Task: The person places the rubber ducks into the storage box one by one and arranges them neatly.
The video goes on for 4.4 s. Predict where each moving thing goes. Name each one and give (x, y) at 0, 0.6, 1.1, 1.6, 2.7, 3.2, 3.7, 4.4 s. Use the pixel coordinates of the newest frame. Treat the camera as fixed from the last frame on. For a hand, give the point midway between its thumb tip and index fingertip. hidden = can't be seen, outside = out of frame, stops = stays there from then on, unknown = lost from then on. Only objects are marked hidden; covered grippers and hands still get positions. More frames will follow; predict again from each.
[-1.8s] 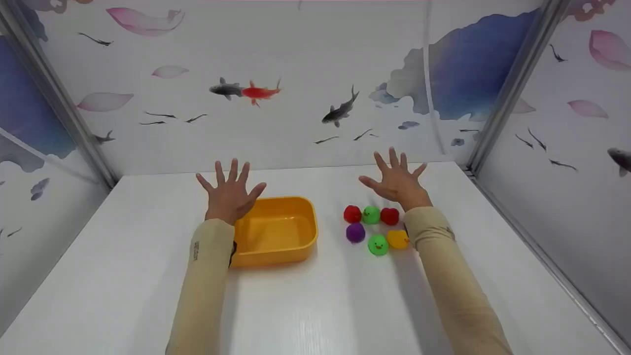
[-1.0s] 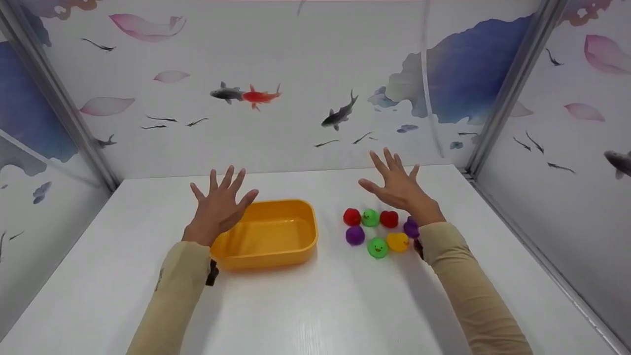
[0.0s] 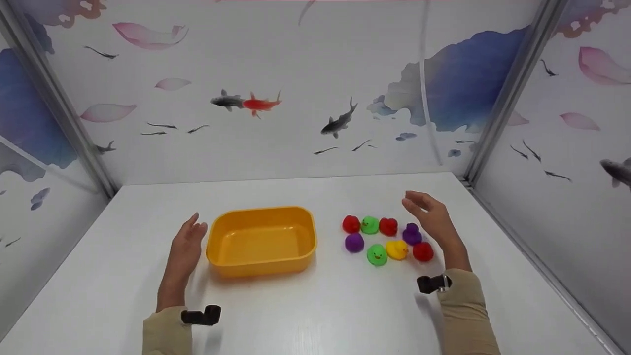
purple rubber duck: (412, 235) (412, 235) (412, 235) (411, 234) (390, 207) (364, 210) (330, 216) (292, 219)
left hand: (208, 218) (212, 230) (218, 237) stops
right hand: (408, 196) (417, 215) (416, 224) (414, 228) (394, 203) (367, 207) (333, 214) (298, 218)

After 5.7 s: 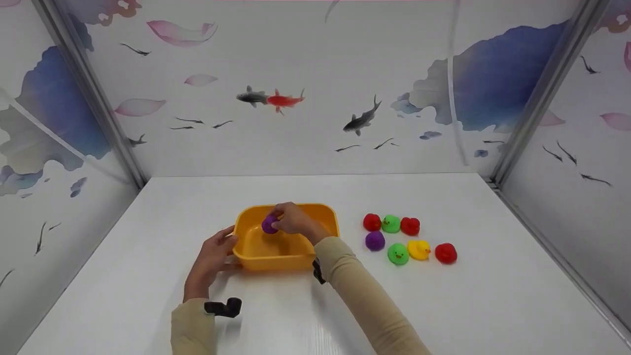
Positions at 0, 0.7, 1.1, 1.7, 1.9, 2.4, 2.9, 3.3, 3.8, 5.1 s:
red rubber duck: (372, 222) (372, 222) (372, 222) (372, 222) (372, 222) (372, 222) (372, 222) (372, 222) (372, 222) (369, 207)
right hand: (276, 223) (270, 229) (271, 228) (297, 224) (307, 221) (345, 200) (377, 202) (380, 212) (379, 218) (373, 208)

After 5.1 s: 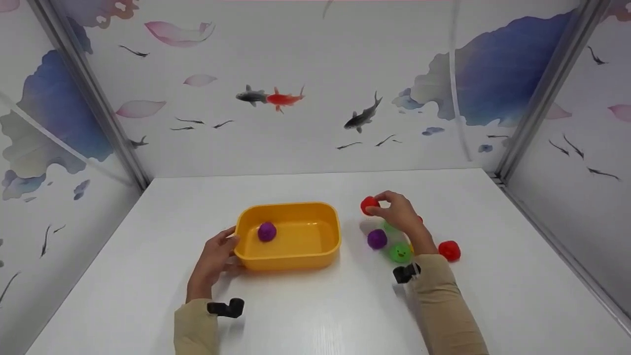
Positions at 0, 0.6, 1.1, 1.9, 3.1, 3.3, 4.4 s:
red rubber duck: (370, 205) (348, 206) (330, 202) (295, 206) (286, 228) stops
right hand: (374, 206) (352, 205) (334, 201) (301, 204) (289, 227) (290, 226) (335, 203)

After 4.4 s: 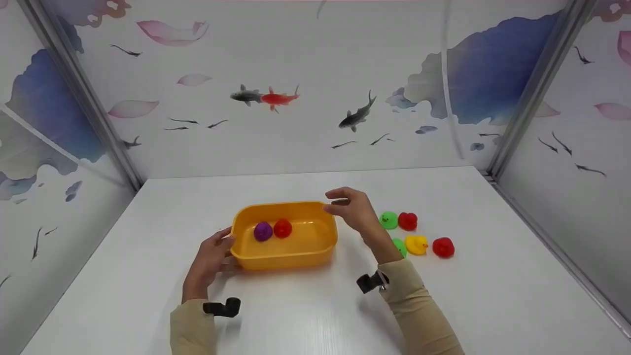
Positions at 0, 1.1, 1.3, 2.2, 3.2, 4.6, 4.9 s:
green rubber duck: (388, 220) (388, 220) (388, 220) (388, 220) (375, 198) (328, 206) (317, 207)
right hand: (331, 202) (392, 198) (393, 204) (390, 215) (379, 199) (334, 206) (323, 206)

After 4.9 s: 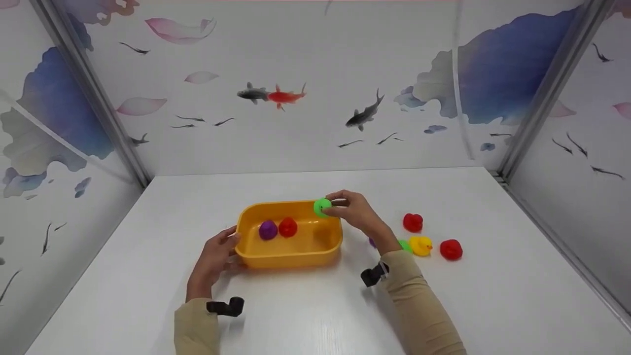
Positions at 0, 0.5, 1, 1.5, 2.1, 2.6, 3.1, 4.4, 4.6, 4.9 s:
green rubber duck: (322, 207) (309, 208) (304, 219) (305, 225) stops
right hand: (329, 206) (315, 207) (311, 217) (311, 223) (310, 219) (329, 209) (360, 205) (381, 233) (381, 234) (377, 228)

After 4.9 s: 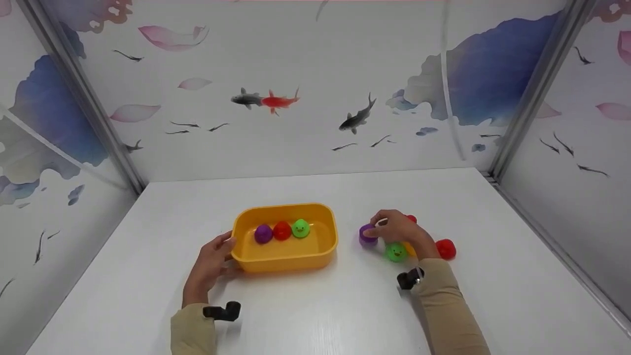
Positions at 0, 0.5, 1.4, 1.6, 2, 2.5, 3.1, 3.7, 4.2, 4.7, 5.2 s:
purple rubber duck: (368, 234) (355, 222) (324, 218) (319, 217) (317, 220) (317, 225) stops
right hand: (371, 230) (358, 219) (329, 214) (324, 214) (320, 217) (319, 222) (320, 227) (320, 226) (325, 216) (354, 208) (390, 197)

